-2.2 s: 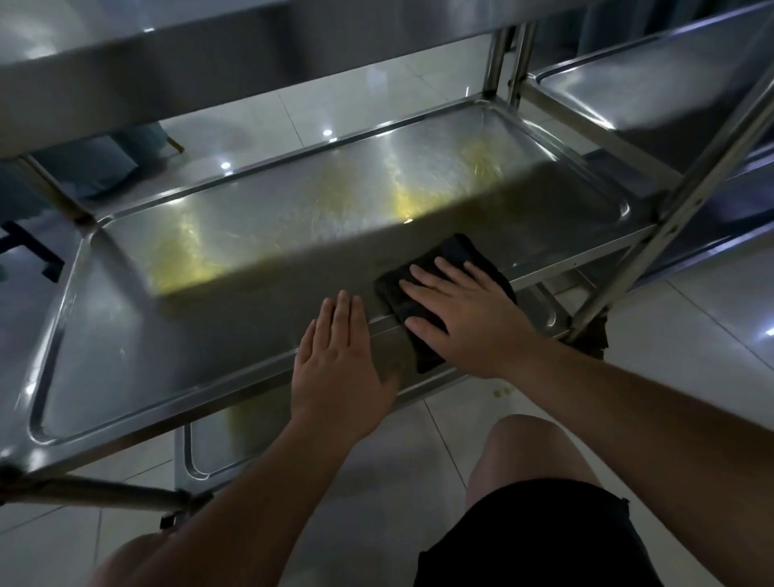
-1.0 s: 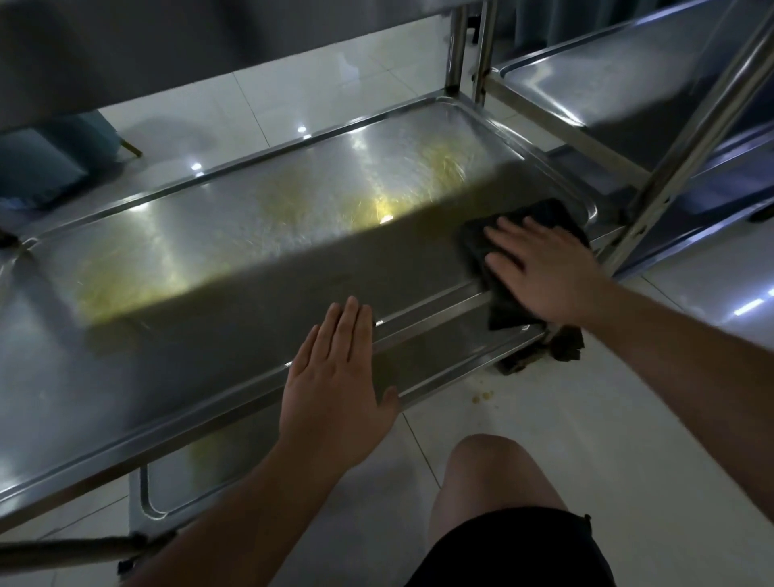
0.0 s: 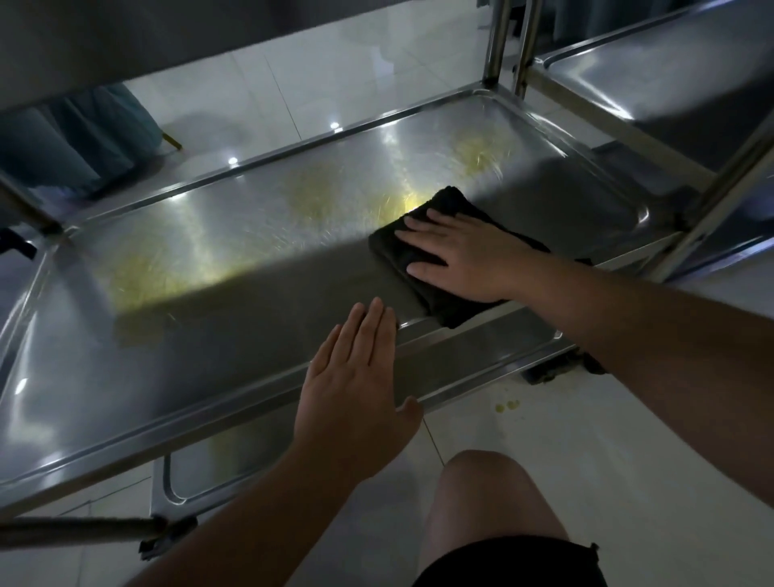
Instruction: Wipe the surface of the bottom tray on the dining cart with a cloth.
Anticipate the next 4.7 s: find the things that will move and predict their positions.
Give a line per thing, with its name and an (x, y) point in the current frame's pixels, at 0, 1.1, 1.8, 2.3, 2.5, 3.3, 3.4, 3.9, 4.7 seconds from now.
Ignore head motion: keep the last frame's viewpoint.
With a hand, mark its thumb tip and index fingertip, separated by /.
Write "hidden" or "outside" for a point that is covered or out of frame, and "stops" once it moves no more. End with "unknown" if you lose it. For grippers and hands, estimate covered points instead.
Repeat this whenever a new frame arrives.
dark wiping cloth: (441, 252) (478, 231) (376, 266) (179, 329) (188, 323) (164, 325) (214, 316) (176, 347) (145, 393)
left hand: (417, 396)/(383, 310) (302, 423)/(249, 336) (233, 438)/(176, 354) (138, 467)/(46, 406) (133, 468)/(42, 408) (122, 469)/(16, 415) (124, 468)/(28, 411) (132, 471)/(40, 410) (124, 468)/(39, 412)
right hand: (407, 267)/(396, 230) (428, 219)/(452, 192) (319, 258)/(343, 223) (104, 344)/(137, 297) (123, 337)/(148, 291) (101, 342)/(114, 303) (152, 326)/(172, 285) (110, 370)/(131, 318) (96, 455)/(95, 385)

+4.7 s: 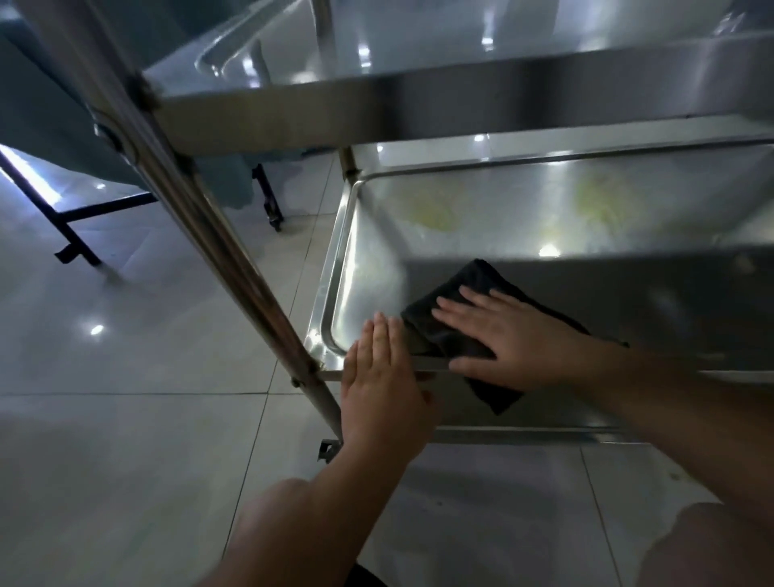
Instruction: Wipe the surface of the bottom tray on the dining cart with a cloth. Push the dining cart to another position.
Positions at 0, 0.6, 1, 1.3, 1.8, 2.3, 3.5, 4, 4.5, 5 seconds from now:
dark wiping cloth: (484, 327) (535, 355) (657, 493) hidden hidden outside outside outside outside outside
left hand: (427, 380)/(388, 312) (412, 400)/(387, 313) (301, 460)/(307, 363) unknown
right hand: (447, 361)/(429, 306) (530, 388)/(488, 338) (539, 455)/(589, 468) unknown

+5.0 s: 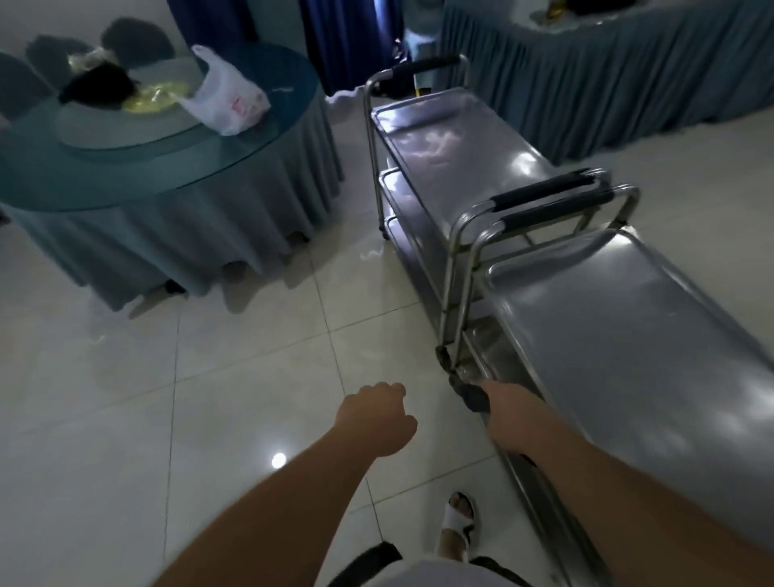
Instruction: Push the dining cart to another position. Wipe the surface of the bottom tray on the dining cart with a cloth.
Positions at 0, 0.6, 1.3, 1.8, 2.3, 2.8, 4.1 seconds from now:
dark wiping cloth: (478, 398) (490, 362) (477, 370) (494, 362) (481, 333) (548, 359) (493, 346)
left hand: (409, 414)/(399, 390) (428, 336)/(432, 327) (421, 334)/(426, 329) (454, 333)/(455, 327) (477, 306)/(474, 308) stops
right hand: (497, 417)/(482, 399) (495, 378)/(493, 363) (475, 383)/(478, 369) (489, 367)/(498, 358) (469, 322)/(475, 313) (536, 341)/(560, 344) (483, 345)/(493, 332)

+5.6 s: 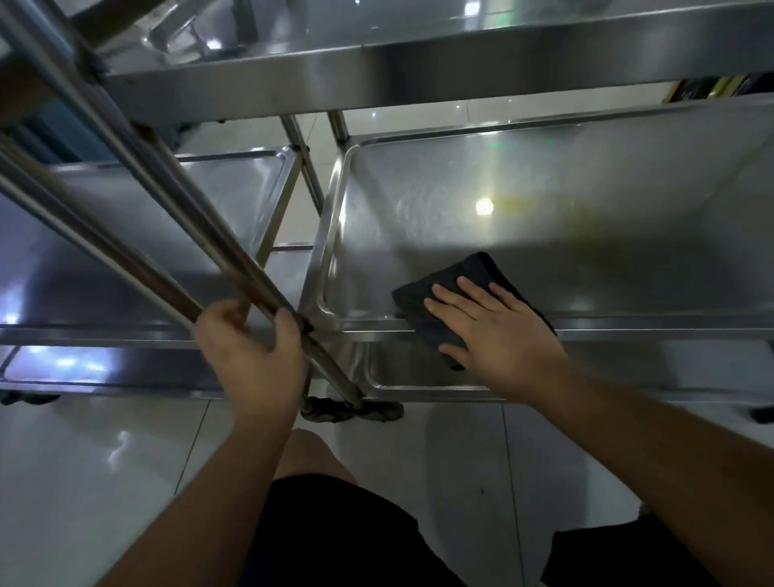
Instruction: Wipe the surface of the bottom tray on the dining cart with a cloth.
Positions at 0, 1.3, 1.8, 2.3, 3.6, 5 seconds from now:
dark wiping cloth: (466, 305) (634, 309) outside outside outside (696, 215)
left hand: (282, 311)/(251, 308) (566, 378)/(551, 295) (597, 370)/(576, 285) (737, 382)/(732, 287) (728, 394)/(717, 299) (552, 330)/(530, 280)
right hand: (442, 340)/(430, 293) (601, 347)/(600, 295) (766, 346)/(759, 293) outside outside (663, 215)/(661, 186)

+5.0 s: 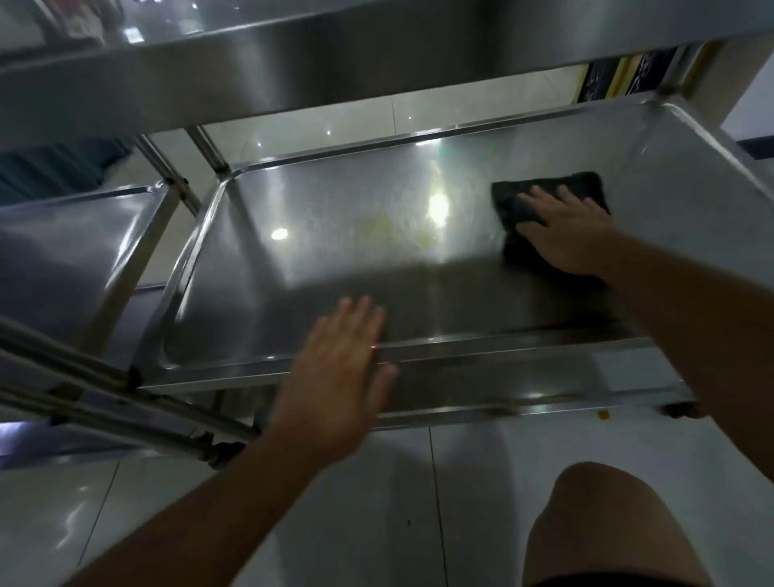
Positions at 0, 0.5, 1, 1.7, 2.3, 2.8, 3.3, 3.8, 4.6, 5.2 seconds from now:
dark wiping cloth: (550, 221) (364, 270) (438, 218) (419, 236) (351, 284) (379, 322) (389, 339) (369, 447) (288, 393) (342, 347)
left hand: (390, 363)/(376, 308) (287, 336)/(271, 307) (293, 342)/(271, 302) (296, 347)/(270, 307) (293, 344)/(266, 303) (292, 344)/(268, 307) (293, 347)/(269, 309) (274, 414)/(268, 366) (243, 432)/(237, 421) (235, 406)/(238, 406)
right hand: (518, 225)/(519, 195) (329, 286)/(336, 247) (395, 216)/(420, 191) (376, 227)/(406, 202) (308, 290)/(333, 251) (354, 393)/(355, 298) (385, 378)/(355, 337) (376, 464)/(338, 455) (264, 398)/(259, 368) (315, 355)/(329, 327)

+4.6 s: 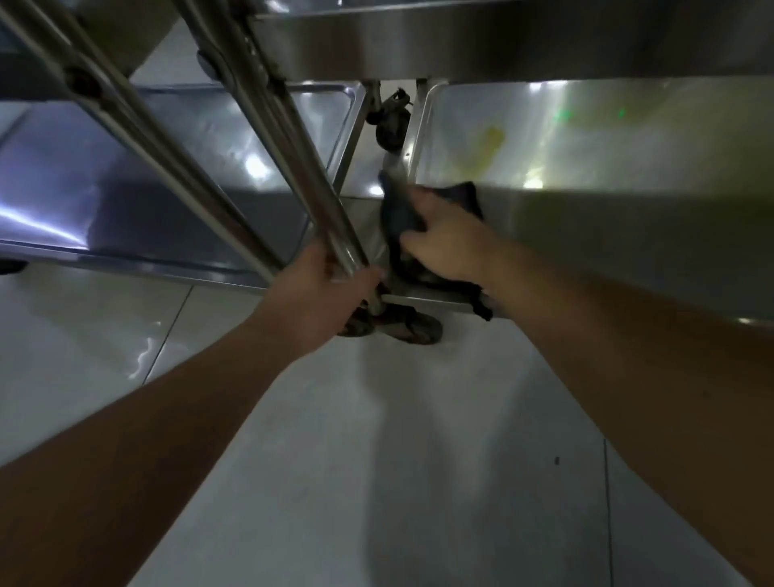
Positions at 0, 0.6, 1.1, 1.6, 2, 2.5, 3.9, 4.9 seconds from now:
dark wiping cloth: (433, 236) (516, 193) (480, 177) (421, 207) (451, 255) (587, 277) outside outside
left hand: (378, 264)/(360, 254) (369, 223)/(376, 221) (370, 234)/(381, 232) (368, 235)/(378, 237) (366, 232)/(376, 231) (415, 337)/(396, 345) outside outside
right hand: (401, 232)/(395, 191) (475, 194)/(494, 163) (446, 192)/(456, 157) (381, 218)/(381, 190) (419, 303)/(414, 256) (553, 327)/(539, 278) outside outside

